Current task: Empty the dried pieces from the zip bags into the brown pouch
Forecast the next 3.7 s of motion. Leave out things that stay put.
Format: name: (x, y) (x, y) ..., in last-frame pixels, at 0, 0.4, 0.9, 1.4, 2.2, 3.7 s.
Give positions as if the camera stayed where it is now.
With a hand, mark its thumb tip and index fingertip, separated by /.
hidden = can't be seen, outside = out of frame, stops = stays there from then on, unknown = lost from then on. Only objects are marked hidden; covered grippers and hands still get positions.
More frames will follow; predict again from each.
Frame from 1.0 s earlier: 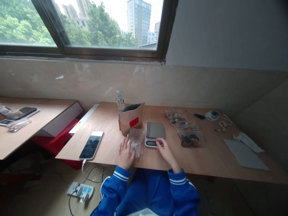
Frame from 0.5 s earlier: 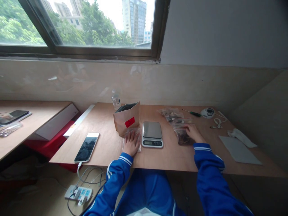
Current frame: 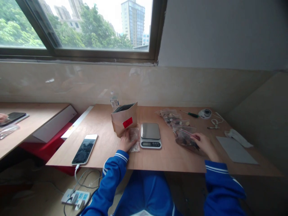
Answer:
empty clear zip bag: (132, 140) (131, 139) (126, 140) (126, 140) (126, 140) hidden
clear zip bag: (187, 140) (183, 143) (137, 148) (136, 149) (138, 153) (131, 137)
left hand: (137, 139)/(130, 130) (134, 138)/(131, 129) (141, 146)/(145, 148) (140, 147)/(144, 151) (138, 148)/(142, 155) (124, 134)/(128, 132)
right hand: (192, 136)/(191, 138) (187, 138)/(184, 139) (141, 145)/(138, 148) (140, 149)/(138, 148) (139, 149)/(138, 150) (141, 134)/(136, 132)

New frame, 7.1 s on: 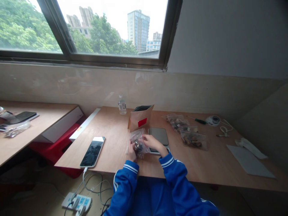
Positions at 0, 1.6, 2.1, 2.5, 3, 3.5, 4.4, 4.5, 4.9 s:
clear zip bag: (139, 145) (138, 144) (138, 144) (141, 141) (147, 141) (137, 145) (143, 142) (144, 143) (139, 145)
small bunch of dried pieces: (140, 146) (143, 108) hidden hidden hidden hidden hidden hidden hidden
dark and tan dried pieces: hidden (137, 144) (137, 143) (142, 144) (144, 143) (153, 102) hidden hidden hidden
left hand: (134, 142)/(134, 137) (131, 139)/(130, 141) (133, 141)/(131, 139) (139, 142)/(135, 136) (141, 141)/(139, 136) (129, 144)/(126, 140) (135, 147)/(134, 140) (135, 147)/(134, 140) (135, 144)/(136, 142)
right hand: (139, 140)/(140, 142) (141, 107)/(138, 104) (147, 118)/(143, 117) (143, 140)/(143, 140) (144, 144)/(145, 143) (153, 105)/(153, 102) (150, 126)/(149, 130) (151, 125)/(149, 129) (147, 137)/(146, 136)

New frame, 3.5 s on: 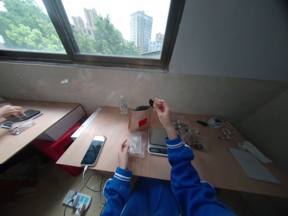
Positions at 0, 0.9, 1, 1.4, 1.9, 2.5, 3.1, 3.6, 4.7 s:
clear zip bag: (137, 145) (143, 143) (144, 143) (139, 145) (140, 143) (138, 144) stops
clear zip bag: (196, 142) (196, 142) (196, 142) (196, 142) (196, 142) (194, 140) (196, 147) (170, 150) (145, 150)
left hand: (129, 144)/(126, 140) (135, 147)/(134, 140) (134, 147)/(134, 140) (135, 144)/(136, 142) (134, 140)/(130, 137) (146, 144)/(145, 137) (150, 141)/(152, 139) (169, 156)/(171, 155) (153, 150)/(154, 156)
right hand: (154, 106)/(154, 102) (151, 126)/(150, 130) (151, 126)/(150, 129) (147, 137)/(146, 136) (166, 140)/(164, 139) (199, 139)/(198, 135) (198, 145)/(199, 146) (170, 148)/(168, 144) (154, 149)/(152, 151)

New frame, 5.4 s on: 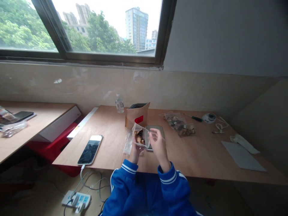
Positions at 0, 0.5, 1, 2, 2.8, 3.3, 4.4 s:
clear zip bag: (140, 137) (135, 134) (137, 138) stops
brown dried pieces: hidden hidden hidden (140, 135) (136, 135) (135, 135) (140, 103)
left hand: (135, 137)/(141, 136) (134, 134)/(134, 129) (138, 137)/(139, 134) unknown
right hand: (151, 133)/(151, 131) (141, 131)/(137, 130) unknown

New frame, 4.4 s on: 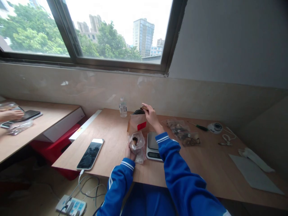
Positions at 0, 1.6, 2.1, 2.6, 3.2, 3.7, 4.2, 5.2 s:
clear zip bag: (137, 143) (138, 147) (138, 147) (138, 144) (137, 144) (137, 144) (139, 145) (140, 148)
dark dried pieces: hidden (142, 142) (144, 140) (143, 108) hidden hidden hidden hidden
small bunch of dried pieces: hidden hidden hidden hidden hidden (138, 146) (138, 145) (139, 113)
right hand: (145, 109)/(141, 103) (140, 144)/(138, 139) (142, 140)/(140, 138) (143, 107)/(141, 107) (141, 113)/(139, 109) (135, 146)/(135, 143) (136, 145)/(137, 144) (139, 114)/(136, 110)

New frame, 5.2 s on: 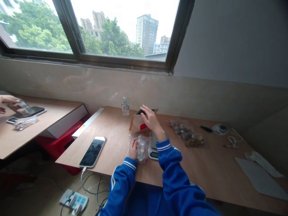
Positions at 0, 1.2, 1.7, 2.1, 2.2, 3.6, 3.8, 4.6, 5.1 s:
clear zip bag: (143, 148) (142, 147) (142, 146) (142, 146) (142, 146) (139, 151) (137, 147) stops
clear zip bag: (194, 140) (194, 140) (194, 140) (194, 140) (194, 140) (194, 140) (194, 140) (194, 139) (177, 148)
dark dried piece: hidden (149, 138) (146, 110) hidden hidden hidden hidden hidden hidden
left hand: (137, 140)/(139, 139) (134, 140)/(135, 143) unknown
right hand: (143, 113)/(139, 109) (148, 141)/(149, 134) (146, 113)/(142, 108) (151, 119)/(147, 112) (156, 127)/(154, 122) (140, 151)/(141, 150) (140, 145)/(142, 144) (185, 142)/(189, 139) (186, 144)/(184, 143)

